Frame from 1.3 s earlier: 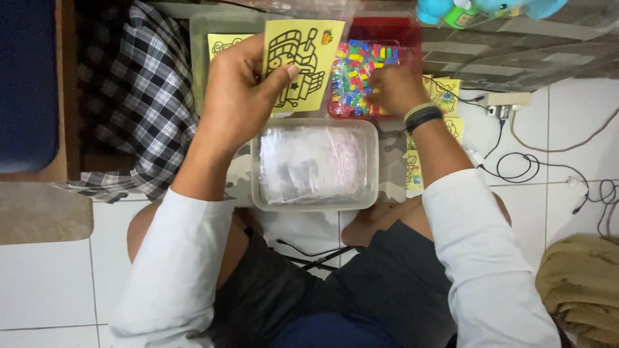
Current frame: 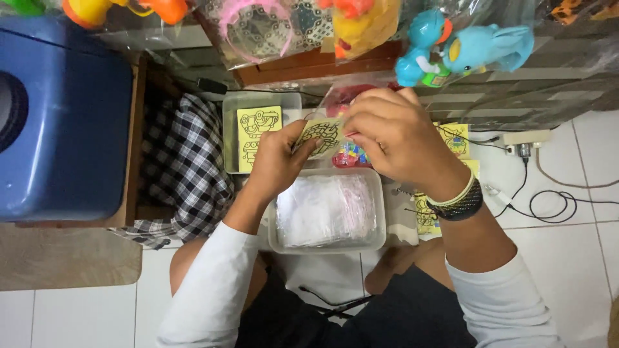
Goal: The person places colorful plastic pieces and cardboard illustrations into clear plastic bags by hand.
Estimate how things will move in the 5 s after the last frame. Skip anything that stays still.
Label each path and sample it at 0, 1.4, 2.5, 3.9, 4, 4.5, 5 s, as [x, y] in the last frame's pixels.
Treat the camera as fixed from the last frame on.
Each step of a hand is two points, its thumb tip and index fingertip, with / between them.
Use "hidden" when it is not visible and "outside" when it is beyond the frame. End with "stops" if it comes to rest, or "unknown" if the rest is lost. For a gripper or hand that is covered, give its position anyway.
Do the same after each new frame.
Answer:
yellow tank illustration card: [319, 138] [309, 116] [243, 98] [315, 128] [315, 129] [317, 132] [309, 130]
clear plastic bag: [334, 121] [316, 99] [247, 92] [321, 112] [321, 112] [318, 117] [312, 115]
left hand: [316, 144]/[314, 136] [297, 130]/[300, 112] [238, 115]/[227, 101] [306, 138]/[304, 126] [308, 140]/[306, 128] [309, 140]/[311, 125] [305, 138]/[307, 121]
right hand: [353, 138]/[349, 136] [374, 74]/[376, 65] [318, 118]/[325, 103] [342, 97]/[346, 83] [340, 99]/[344, 87] [330, 102]/[330, 99] [332, 111]/[333, 109]

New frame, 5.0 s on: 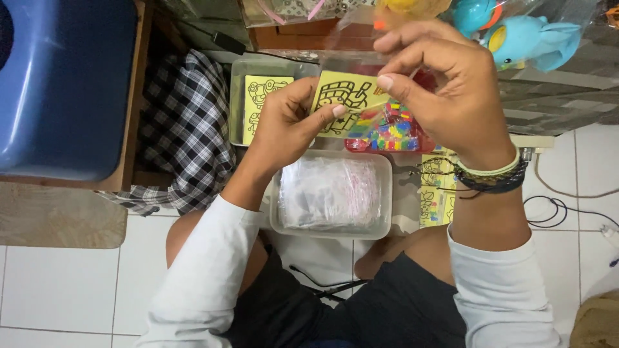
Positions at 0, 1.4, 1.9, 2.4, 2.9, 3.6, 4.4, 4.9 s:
yellow tank illustration card: [348, 102] [339, 106] [333, 99] [326, 98] [328, 98] [327, 115] [365, 118] [443, 119]
clear plastic bag: [354, 85] [348, 83] [336, 79] [329, 83] [330, 89] [327, 115] [366, 118] [445, 119]
strip of colorful plastic pieces: [366, 122] [355, 128] [350, 117] [344, 114] [343, 110] [347, 130] [390, 137] [464, 131]
left hand: [340, 112]/[343, 91] [320, 88]/[288, 24] [324, 89]/[326, 62] [318, 88]/[315, 57] [314, 87]/[312, 71] [310, 100]/[305, 98] [342, 102]/[340, 103] [339, 150]/[341, 143]
right hand: [382, 83]/[384, 81] [377, 69]/[374, 78] [380, 66]/[399, 29] [365, 80]/[367, 61] [367, 78]/[365, 64] [359, 83]/[361, 82] [385, 116]/[388, 102] unknown

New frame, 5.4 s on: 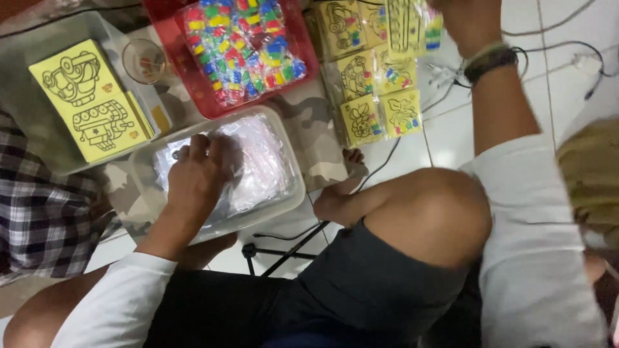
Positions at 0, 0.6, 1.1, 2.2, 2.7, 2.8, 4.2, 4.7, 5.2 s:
yellow tank illustration card: [413, 23] [372, 72] [365, 79] [351, 132] stops
clear plastic bag: [415, 24] [372, 72] [365, 79] [351, 132] stops
strip of colorful plastic pieces: [433, 34] [384, 83] hidden [380, 103] hidden hidden hidden hidden hidden
clear plastic bag: hidden hidden hidden [256, 174] [163, 147] [158, 145] outside outside outside
left hand: [227, 177]/[220, 141] [232, 171]/[229, 144] [231, 170]/[226, 143] [240, 180]/[240, 158] [180, 180]/[142, 131] [175, 185]/[135, 131] outside outside outside
right hand: [431, 18]/[438, 7] [386, 66]/[393, 62] [381, 73]/[385, 55] [433, 12]/[425, 5] [178, 145]/[179, 121] [174, 137]/[177, 116] [155, 130]/[140, 121] [170, 131]/[157, 88] [124, 122]/[126, 98]

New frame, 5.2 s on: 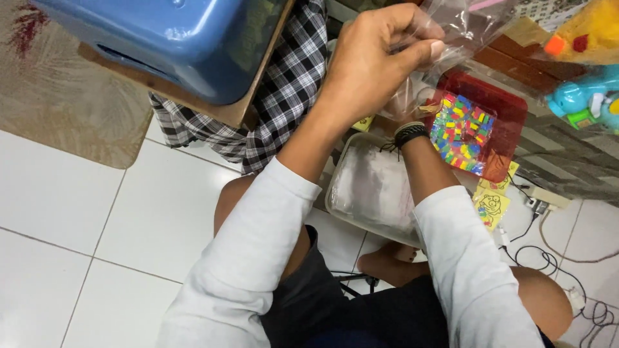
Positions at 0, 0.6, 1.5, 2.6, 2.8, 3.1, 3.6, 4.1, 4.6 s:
clear plastic bag: [457, 37] [467, 43] [540, 100] [528, 131] [541, 111] [539, 112] [546, 114] [540, 119] [550, 131]
left hand: [434, 53]/[436, 42] [435, 54]/[440, 44] [516, 127]/[521, 126] [508, 146]/[532, 131] [508, 144]/[555, 106] [511, 144]/[556, 109] [521, 141]/[558, 107] [524, 137]/[542, 122] [521, 142]/[532, 134]
right hand: [371, 98]/[374, 85] [400, 102]/[399, 95] outside outside outside outside outside outside outside

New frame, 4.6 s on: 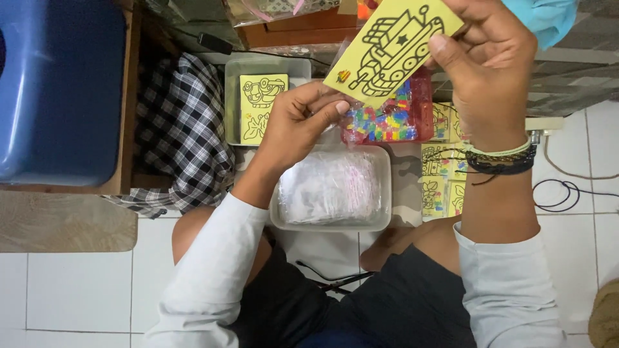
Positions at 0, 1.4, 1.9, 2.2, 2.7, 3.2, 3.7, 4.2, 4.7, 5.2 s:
yellow tank illustration card: [392, 50] [334, 110] [303, 99] [302, 92] [313, 95] [323, 108] [335, 114] [341, 116] [324, 92] [275, 69]
clear plastic bag: [363, 87] [340, 93] [307, 88] [305, 87] [320, 75] [338, 88] [344, 99] [349, 96] [327, 71] [277, 65]
strip of colorful plastic pieces: hidden hidden hidden hidden [408, 89] [387, 86] [363, 84] [351, 118] [340, 109] [295, 87]
left hand: [344, 108]/[352, 96] [327, 115]/[331, 105] [298, 102]/[300, 93] [294, 97]/[298, 84] [305, 101]/[309, 85] [320, 116]/[324, 103] [329, 122]/[330, 116] [336, 123]/[339, 116] [321, 98]/[322, 84] [272, 76]/[267, 62]
right hand: [432, 43]/[445, 5] [376, 78]/[378, 75] [394, 132]/[389, 119] [394, 116]/[388, 110] [409, 69]/[407, 61] [363, 100]/[357, 96] [369, 68]/[375, 63] [362, 85]/[360, 74] [399, 51]/[410, 23] [346, 91]/[340, 81]

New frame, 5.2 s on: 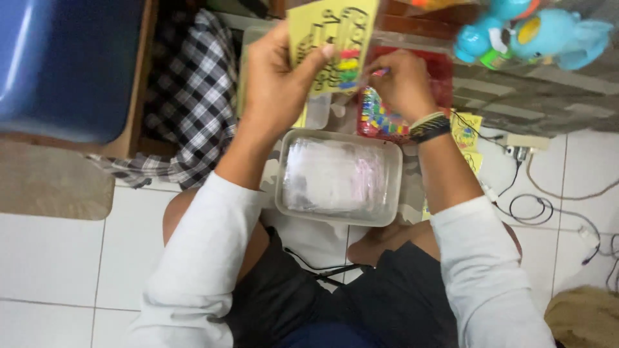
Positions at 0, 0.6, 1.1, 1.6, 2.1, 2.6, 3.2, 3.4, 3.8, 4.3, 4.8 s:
yellow tank illustration card: [331, 45] [329, 34] [327, 38] [360, 73] [378, 90] [378, 93] [376, 97] [381, 95] [372, 93] [375, 87] [366, 86]
clear plastic bag: [335, 41] [334, 30] [331, 27] [369, 48] [390, 66] [392, 72] [387, 75] [390, 75] [389, 69] [386, 69] [371, 68]
strip of colorful plastic pieces: [348, 69] [327, 65] [330, 66] [366, 96] [385, 110] [382, 110] [379, 115] [382, 115] [377, 115] [385, 108] [378, 99]
wooden toothpick: hidden hidden hidden [500, 14] [507, 8] [443, 38] [433, 45] [414, 55] hidden hidden hidden
left hand: [325, 52]/[324, 36] [317, 48]/[311, 8] [317, 47]/[314, 11] [355, 78]/[358, 64] [377, 92]/[379, 80] [375, 98]/[380, 82] [372, 100]/[376, 94] [375, 99]/[381, 89] [373, 95]/[375, 80] [374, 93]/[377, 78] [363, 60]/[368, 52]
right hand: [375, 83]/[370, 71] [343, 82]/[347, 66] [367, 91]/[362, 78] [504, 20]/outside [527, 8]/outside [465, 24]/[479, 9] [450, 30]/[469, 10] [430, 43]/[442, 27] [416, 49]/[411, 42] [414, 68]/[418, 63] [396, 58]/[411, 22]

